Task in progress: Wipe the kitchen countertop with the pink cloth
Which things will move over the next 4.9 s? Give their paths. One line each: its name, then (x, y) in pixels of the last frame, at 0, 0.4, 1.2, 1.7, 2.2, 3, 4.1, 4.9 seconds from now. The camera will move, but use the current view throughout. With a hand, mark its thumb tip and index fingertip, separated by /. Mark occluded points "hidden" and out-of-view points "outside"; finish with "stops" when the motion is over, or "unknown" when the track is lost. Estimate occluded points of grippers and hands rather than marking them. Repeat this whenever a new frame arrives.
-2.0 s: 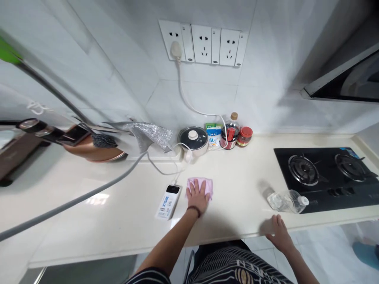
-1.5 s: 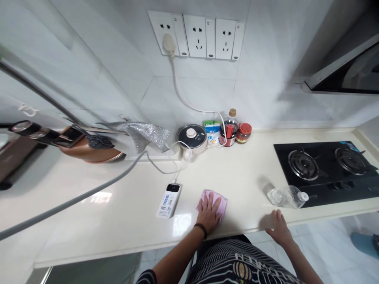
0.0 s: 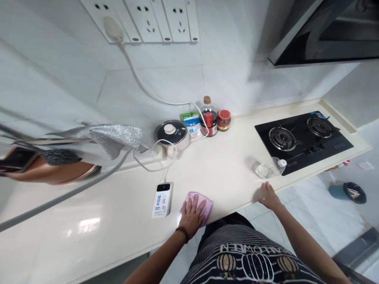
pink cloth: (197, 207) (241, 181) (197, 180) (196, 191) (195, 191) (238, 181) (238, 165) (187, 167)
clear plastic bottle: (269, 168) (269, 168) (246, 170) (231, 172) (230, 166) (263, 161) stops
left hand: (202, 215)/(204, 201) (246, 191)/(247, 178) (205, 183)/(200, 173) (203, 194)/(198, 184) (203, 194)/(198, 184) (245, 188)/(244, 175) (246, 173)/(244, 162) (196, 168)/(190, 161)

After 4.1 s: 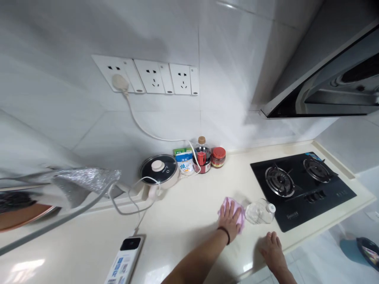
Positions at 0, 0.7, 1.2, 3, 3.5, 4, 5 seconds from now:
pink cloth: (232, 213) (172, 212) (226, 251) (130, 222) (206, 240) (131, 277) (226, 212)
left hand: (242, 227)/(240, 209) (182, 215)/(177, 204) (235, 272)/(234, 244) (144, 222)/(136, 213) (214, 253)/(210, 230) (143, 279)/(135, 262) (233, 223)/(232, 207)

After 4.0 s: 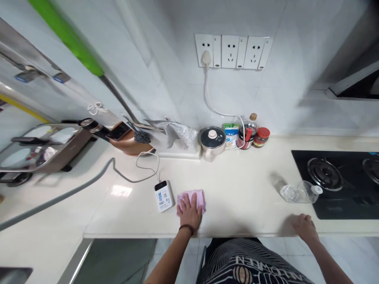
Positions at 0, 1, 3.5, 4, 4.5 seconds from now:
pink cloth: (192, 201) (260, 184) hidden (214, 205) (232, 200)
clear plastic bottle: (300, 192) (300, 192) (271, 186) (243, 195) (280, 185)
left hand: (199, 205)/(194, 194) (265, 194)/(265, 182) unknown
right hand: (295, 223)/(296, 218) (293, 223)/(298, 213) (268, 191)/(275, 178) (256, 199)/(248, 185) (275, 189)/(285, 179)

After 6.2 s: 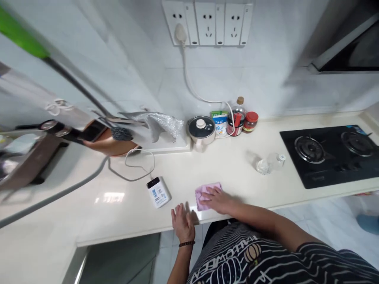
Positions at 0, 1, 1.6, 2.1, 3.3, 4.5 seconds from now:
pink cloth: (208, 196) (261, 167) (282, 171) (271, 134) (276, 149) (274, 160)
clear plastic bottle: (269, 163) (269, 163) (269, 163) (269, 163) (269, 163) (248, 150)
left hand: (187, 213)/(183, 202) (198, 199)/(192, 190) (197, 199)/(191, 191) (196, 200)/(190, 190) (211, 190)/(201, 180) (244, 163)/(241, 150)
right hand: (211, 203)/(201, 201) (255, 172)/(252, 165) (279, 175)/(277, 166) (266, 134)/(267, 130) (275, 153)/(275, 148) (273, 162)/(271, 159)

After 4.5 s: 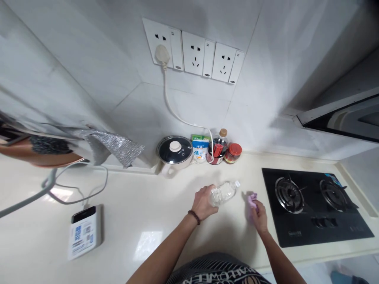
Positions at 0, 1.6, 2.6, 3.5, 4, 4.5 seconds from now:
pink cloth: (252, 204) (255, 161) (263, 206) (269, 229) (205, 246) (269, 239)
clear plastic bottle: (223, 192) (183, 188) stops
left hand: (215, 208)/(215, 188) (152, 231)/(143, 223) (137, 251)/(130, 238) (138, 250)/(128, 238) (138, 252)/(130, 239) (136, 254)/(129, 240)
right hand: (251, 208)/(250, 201) (250, 166)/(250, 159) (258, 209)/(259, 200) (264, 235)/(265, 223) (200, 265)/(196, 246) (260, 238)/(264, 226)

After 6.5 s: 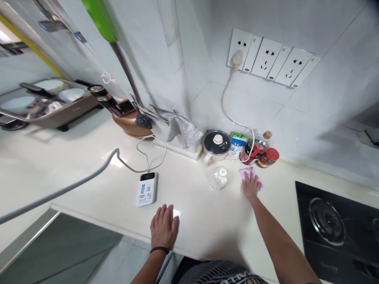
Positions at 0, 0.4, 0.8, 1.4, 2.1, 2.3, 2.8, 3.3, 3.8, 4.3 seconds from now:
pink cloth: (250, 177) (253, 190) (289, 225) (248, 205) (236, 166) (237, 171) (294, 222) (218, 223) (297, 264) (241, 224)
right hand: (245, 180)/(246, 172) (249, 195)/(249, 186) (280, 220)/(284, 213) (243, 213)/(241, 202) (229, 170)/(229, 162) (230, 176)/(228, 167) (284, 218)/(288, 210) (213, 235)/(211, 220) (286, 258)/(291, 247) (237, 233)/(234, 219)

